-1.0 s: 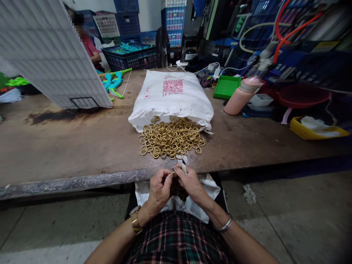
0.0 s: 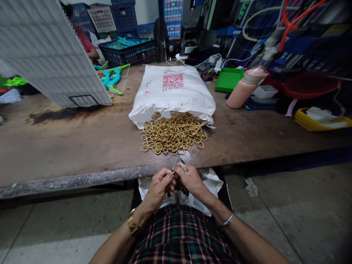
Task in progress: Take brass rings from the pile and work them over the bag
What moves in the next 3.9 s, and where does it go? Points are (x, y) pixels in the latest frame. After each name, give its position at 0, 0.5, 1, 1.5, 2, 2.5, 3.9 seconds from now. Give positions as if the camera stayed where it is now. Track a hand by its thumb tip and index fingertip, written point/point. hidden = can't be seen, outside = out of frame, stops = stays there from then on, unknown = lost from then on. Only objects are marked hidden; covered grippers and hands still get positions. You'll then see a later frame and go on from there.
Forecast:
small white-handled knife: (183, 166) (177, 175) (185, 168) (183, 151) (185, 151) (182, 155) (180, 161)
brass ring: (173, 173) (172, 173) (181, 187) hidden hidden hidden hidden
brass ring: hidden hidden (181, 152) hidden hidden hidden (170, 169)
left hand: (172, 174)/(172, 178) (172, 173)/(171, 179) (178, 187)/(181, 195) (169, 176)/(170, 176) (172, 173)/(172, 176) (171, 173)/(172, 177) (169, 169)/(170, 174)
right hand: (176, 166)/(175, 173) (180, 180)/(172, 176) (187, 171)/(183, 167) (184, 152)/(185, 151) (186, 153)/(186, 151) (182, 156)/(183, 154) (172, 162)/(173, 168)

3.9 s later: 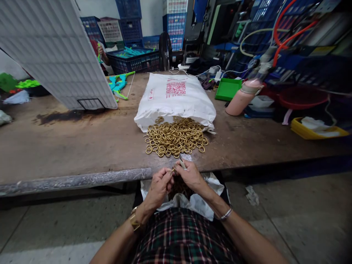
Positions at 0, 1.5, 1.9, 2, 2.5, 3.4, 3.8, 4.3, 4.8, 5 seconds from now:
small white-handled knife: (183, 164) (173, 174) (172, 175) (172, 175) (172, 175) (178, 167) (179, 167) (192, 150) (194, 153) (190, 158)
small bunch of brass rings: hidden hidden hidden hidden hidden hidden hidden (165, 188) (171, 183) hidden
left hand: (172, 170)/(173, 175) (169, 171)/(168, 177) (169, 172)/(169, 177) (169, 172)/(169, 176) (167, 173)/(167, 178) (168, 176)/(169, 181) (167, 174)/(170, 179) (169, 172)/(172, 177) (176, 167)/(176, 170) (177, 161)/(177, 162)
right hand: (175, 164)/(176, 170) (180, 176)/(174, 173) (178, 176)/(174, 174) (178, 177)/(173, 174) (177, 176)/(173, 173) (169, 168)/(169, 177) (175, 168)/(174, 175) (192, 150)/(192, 150) (193, 153)/(192, 152) (188, 158)/(186, 156)

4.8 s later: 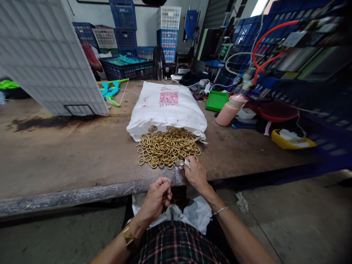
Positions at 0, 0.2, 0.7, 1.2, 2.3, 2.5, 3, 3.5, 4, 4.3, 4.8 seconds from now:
small white-handled knife: (187, 164) (183, 169) (175, 173) (173, 180) (178, 173) (180, 167) (178, 171) (174, 175) (173, 175) (173, 178) (167, 183)
brass ring: (181, 164) (176, 168) (167, 176) (167, 180) (173, 194) hidden hidden hidden hidden hidden hidden
brass ring: hidden hidden hidden hidden hidden hidden (173, 171) (165, 178) (164, 181) (164, 179) (161, 182)
small bunch of brass rings: (164, 198) hidden hidden hidden hidden (159, 202) (159, 194) hidden hidden hidden hidden
left hand: (170, 180)/(170, 183) (171, 173)/(170, 174) (168, 177)/(168, 182) (166, 179)/(166, 185) (169, 193)/(170, 202) (164, 184)/(166, 189) (163, 178)/(163, 180) (166, 180)/(167, 185) (164, 180)/(164, 186) stops
right hand: (187, 164)/(185, 162) (181, 169)/(179, 167) (169, 172)/(171, 179) (173, 180)/(170, 183) (180, 176)/(177, 173) (180, 167)/(181, 165) (178, 172)/(176, 171) (167, 175)/(169, 180) (166, 176)/(167, 183) (168, 178)/(168, 184) (170, 186)/(166, 184)

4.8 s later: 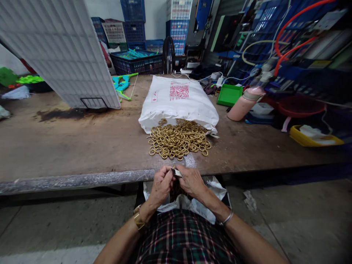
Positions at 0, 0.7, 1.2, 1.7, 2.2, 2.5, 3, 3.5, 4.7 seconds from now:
small white-handled knife: (177, 172) (184, 156) (185, 153) (194, 151) (191, 154) (186, 159) (185, 161) (180, 165) (191, 151)
brass ring: hidden hidden hidden (187, 151) (181, 162) (177, 160) (177, 160) (176, 160) hidden
small bunch of brass rings: hidden (168, 187) (169, 183) hidden hidden hidden hidden hidden (168, 176)
left hand: (175, 169)/(174, 174) (173, 172)/(175, 178) (172, 170)/(172, 175) (176, 161)/(176, 162) (179, 163)/(183, 161) (179, 162)/(179, 166) (177, 160)/(176, 166) (177, 160)/(175, 167) (174, 163)/(172, 167)
right hand: (181, 175)/(177, 174) (185, 158)/(183, 152) (184, 154)/(182, 154) (187, 150)/(186, 154) (182, 158)/(182, 159) (178, 158)/(182, 163) (183, 161)/(181, 165) (183, 167)/(178, 165) (191, 151)/(190, 152)

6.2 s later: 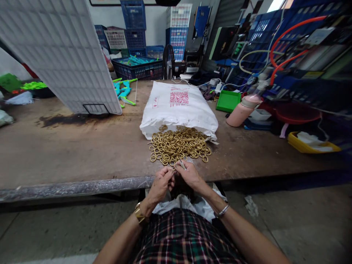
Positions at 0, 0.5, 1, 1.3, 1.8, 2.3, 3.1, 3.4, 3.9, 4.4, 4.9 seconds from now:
small white-handled knife: (182, 165) (176, 172) (205, 156) (207, 157) (209, 156) (197, 163) (184, 169) (177, 175) (179, 173) (181, 169) (181, 169)
brass ring: hidden hidden hidden hidden hidden (188, 166) (174, 174) (171, 171) (173, 171) (173, 173) (172, 175)
right hand: (176, 165)/(177, 170) (180, 175)/(175, 174) (203, 159)/(203, 157) (207, 158)/(209, 157) (209, 158)/(210, 157) (190, 163)/(191, 167) (175, 171)/(176, 174) (174, 175)/(171, 169) (175, 174)/(173, 174) (174, 169)/(177, 176) (175, 171)/(176, 177)

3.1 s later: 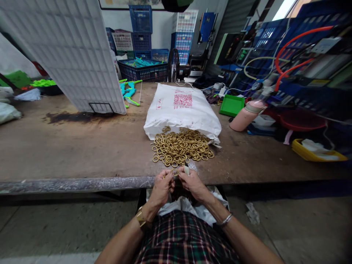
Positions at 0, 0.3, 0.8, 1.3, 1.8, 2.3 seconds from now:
small white-handled knife: (186, 170) (179, 176) (181, 175) (184, 171) (183, 170) (182, 176)
right hand: (178, 172)/(178, 175) (176, 176)/(173, 170) (178, 175)/(175, 175) (176, 170)/(179, 177) stops

